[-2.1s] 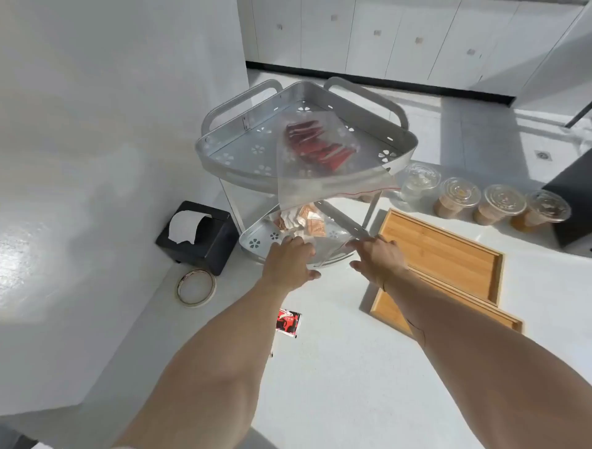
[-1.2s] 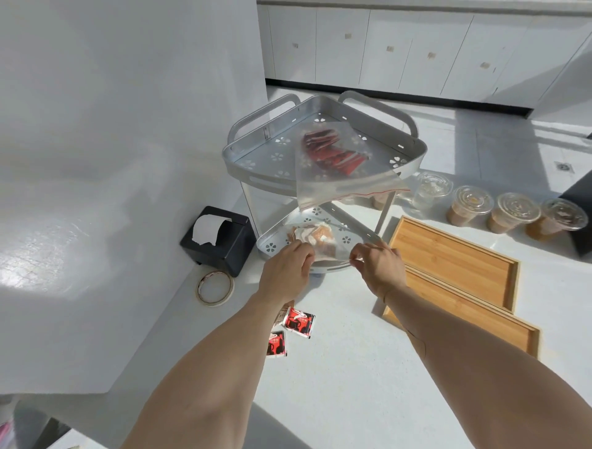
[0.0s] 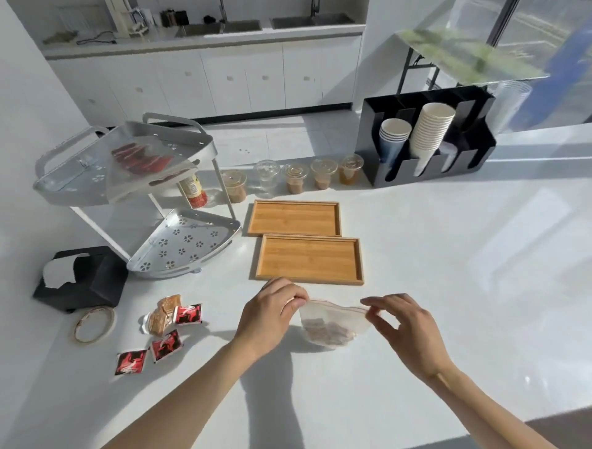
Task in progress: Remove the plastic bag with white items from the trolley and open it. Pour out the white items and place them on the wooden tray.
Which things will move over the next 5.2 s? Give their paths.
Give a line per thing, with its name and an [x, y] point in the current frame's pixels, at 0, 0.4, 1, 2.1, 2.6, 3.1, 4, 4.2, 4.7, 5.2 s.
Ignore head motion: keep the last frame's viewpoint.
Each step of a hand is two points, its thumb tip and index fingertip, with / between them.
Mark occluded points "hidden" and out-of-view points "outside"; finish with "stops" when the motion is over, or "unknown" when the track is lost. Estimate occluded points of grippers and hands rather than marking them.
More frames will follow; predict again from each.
clear zip bag (for white packets): [333, 323] [334, 332] [329, 338] [323, 348] [324, 349] [327, 350] [328, 330] [329, 323] [312, 345] [300, 315]
bunch of white and brown packets: [327, 332] [335, 341] hidden [343, 368] [340, 367] [339, 367] [323, 334] [323, 342] [310, 350] [295, 319]
left hand: [301, 298]/[306, 302] [319, 303]/[312, 305] [323, 326]/[326, 334] [328, 334]/[317, 336] [327, 335]/[320, 334] [316, 330]/[317, 343] [301, 320]/[295, 331] [315, 319]/[303, 336] [296, 355]/[294, 362] [272, 335]/[268, 315]
right hand: [369, 318]/[361, 306] [359, 338]/[356, 337] [331, 330]/[326, 327] [325, 328]/[319, 340] [319, 324]/[321, 334] [325, 325]/[324, 336] [371, 315]/[378, 315] [340, 296]/[353, 319] [313, 306]/[320, 324] [302, 284]/[312, 298]

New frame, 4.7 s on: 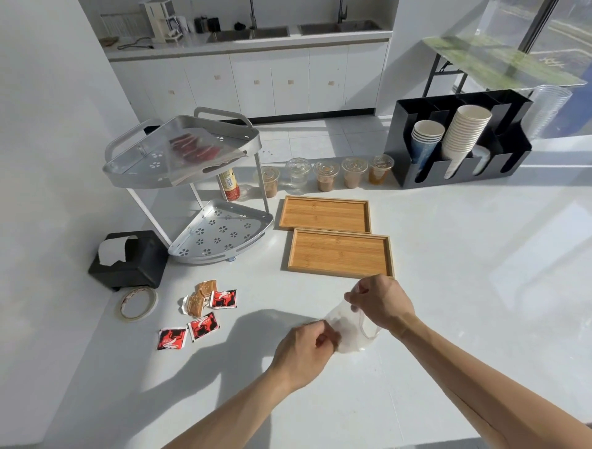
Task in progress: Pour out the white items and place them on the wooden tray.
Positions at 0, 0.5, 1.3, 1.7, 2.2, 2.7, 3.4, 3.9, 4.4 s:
clear zip bag (for white packets): [350, 329] [332, 300] [353, 216] [355, 207] [359, 199] [358, 192] [369, 187] [363, 186] [336, 189]
bunch of white and brown packets: [346, 335] [333, 304] [307, 247] [310, 240] [324, 241] [328, 241] [336, 243] [335, 247] [328, 254]
left hand: [335, 337]/[331, 344] [308, 320]/[304, 300] [290, 234]/[294, 233] [295, 212]/[303, 213] [314, 197]/[319, 198] [314, 190]/[319, 193] [336, 180]/[340, 184] [324, 177]/[328, 182] [290, 183]/[295, 186]
right hand: [351, 293]/[357, 309] [346, 268]/[355, 281] [364, 230]/[365, 238] [355, 238]/[356, 245] [350, 242]/[349, 248] [345, 239]/[345, 244] [351, 236]/[350, 242] [345, 234]/[344, 241] [335, 234]/[335, 232]

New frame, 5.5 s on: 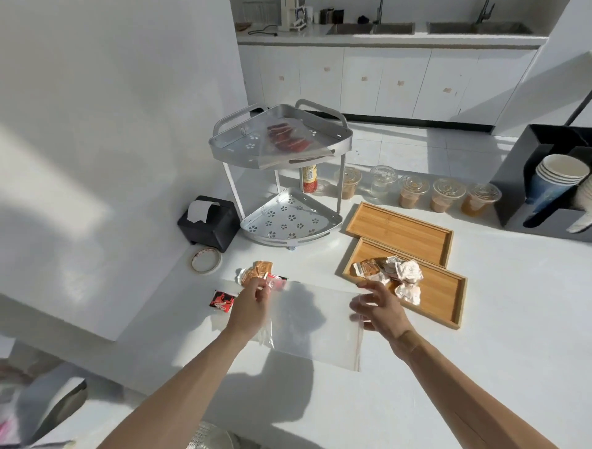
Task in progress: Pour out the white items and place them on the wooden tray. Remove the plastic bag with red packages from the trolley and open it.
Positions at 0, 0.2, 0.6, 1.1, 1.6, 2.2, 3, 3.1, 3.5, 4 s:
clear zip bag (for white packets): [314, 324] [266, 345] [210, 367] [207, 369] [218, 357] stops
clear zip bag (for red packets): [287, 144] [287, 144] [287, 144] [287, 144] [287, 144] [287, 144] [295, 135] [296, 123] [318, 100] [405, 237]
bunch of red packets: [288, 138] [288, 138] [288, 138] [288, 138] [288, 138] [288, 138] [286, 147] [287, 139] [315, 127] [397, 257]
left hand: [263, 288]/[266, 292] [223, 309]/[225, 313] [183, 342]/[186, 336] [181, 353]/[184, 336] [191, 319]/[190, 304] [242, 178]/[243, 152] [261, 118]/[260, 117] [259, 98]/[257, 98] [281, 62]/[282, 62] [374, 211]/[375, 210]
right hand: [350, 308]/[351, 291] [306, 336]/[303, 311] [263, 357]/[259, 340] [253, 350]/[259, 337] [272, 309]/[280, 294] [328, 178]/[340, 160] [337, 120]/[335, 125] [339, 102]/[335, 106] [372, 56]/[373, 59] [466, 220]/[468, 222]

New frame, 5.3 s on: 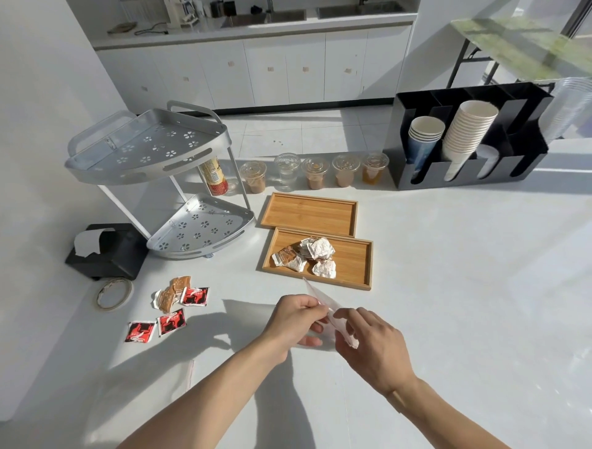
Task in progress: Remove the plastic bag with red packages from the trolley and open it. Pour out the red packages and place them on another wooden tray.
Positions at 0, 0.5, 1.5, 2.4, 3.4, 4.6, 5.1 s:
clear zip bag (for red packets): [333, 317] [331, 323] [329, 323] [339, 330] [310, 240] [300, 199] [289, 191]
bunch of red packets: hidden [340, 344] [330, 334] [336, 335] [300, 254] [280, 202] [295, 206]
left hand: [327, 306]/[329, 313] [332, 307]/[329, 315] [318, 303]/[310, 312] [336, 307]/[332, 316] [273, 260]/[277, 261] [270, 177]/[274, 176] [275, 161]/[276, 162]
right hand: [337, 335]/[336, 321] [324, 321]/[327, 314] [338, 303]/[347, 316] [335, 272]/[350, 284] [311, 198]/[314, 209] [329, 196]/[328, 200] [314, 202]/[314, 206]

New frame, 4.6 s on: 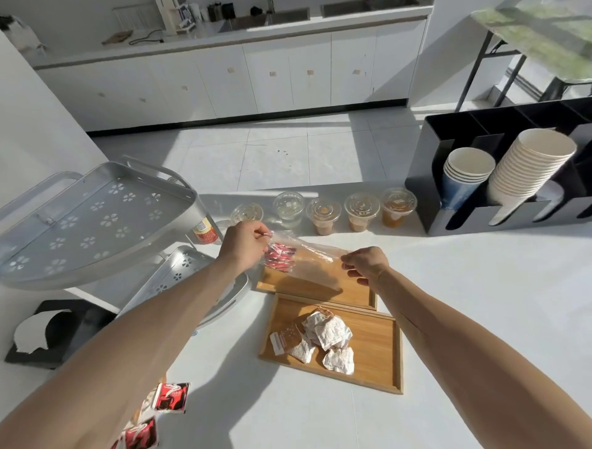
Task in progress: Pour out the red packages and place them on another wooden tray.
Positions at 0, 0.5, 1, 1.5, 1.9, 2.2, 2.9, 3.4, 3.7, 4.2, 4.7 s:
clear zip bag (for red packets): [305, 260] [291, 250] [289, 242] [293, 230] [301, 227] [305, 230] [290, 317] outside outside outside outside
bunch of red packets: [280, 256] [299, 261] [305, 268] stops
left hand: [266, 239]/[270, 236] [270, 221]/[272, 221] [266, 208]/[272, 211] [264, 196]/[274, 198] [272, 193]/[280, 196] [266, 207]/[276, 209] [206, 316]/[207, 323] outside outside outside outside
right hand: [342, 257]/[342, 263] [323, 263]/[323, 267] [318, 257]/[319, 260] [318, 250]/[320, 252] [332, 246]/[332, 250] [344, 249]/[346, 239] [327, 314]/[331, 319] outside outside outside outside

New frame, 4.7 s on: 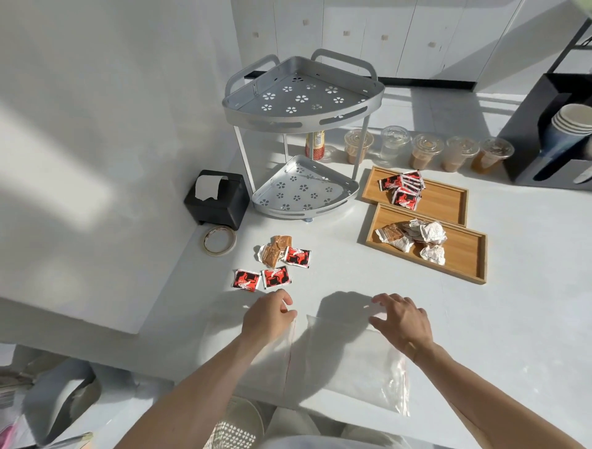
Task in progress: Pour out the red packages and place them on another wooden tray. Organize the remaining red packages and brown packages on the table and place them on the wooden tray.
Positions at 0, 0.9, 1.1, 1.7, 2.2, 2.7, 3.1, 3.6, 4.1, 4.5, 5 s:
red and black sachet: [246, 280] [249, 281] [250, 284] [252, 284] [288, 269] [306, 263] [307, 263] [328, 277] [386, 256] [422, 221] [438, 199]
red and black sachet: [276, 277] [272, 278] [275, 282] [294, 281] [345, 279] [371, 291] [370, 293] [389, 298] [449, 289] [477, 246] [463, 209]
red and black sachet: [297, 256] [297, 256] [297, 256] [297, 256] [297, 256] [308, 257] [309, 258] [330, 273] [387, 252] [423, 217] [438, 196]
left hand: [291, 308]/[287, 301] [245, 281]/[247, 264] [244, 284]/[246, 268] [246, 281]/[250, 273] [285, 266]/[288, 260] [293, 254]/[301, 252] [293, 253]/[302, 249] [315, 266]/[329, 264] [376, 247]/[389, 243] [413, 211]/[425, 210] [431, 188]/[440, 187]
right hand: [368, 314]/[371, 298] [271, 281]/[265, 269] [281, 278]/[271, 268] [303, 275]/[291, 270] [350, 278]/[343, 270] [381, 289]/[370, 279] [382, 290]/[373, 283] [403, 297]/[396, 289] [461, 286]/[455, 278] [490, 241]/[482, 233] [470, 201]/[465, 198]

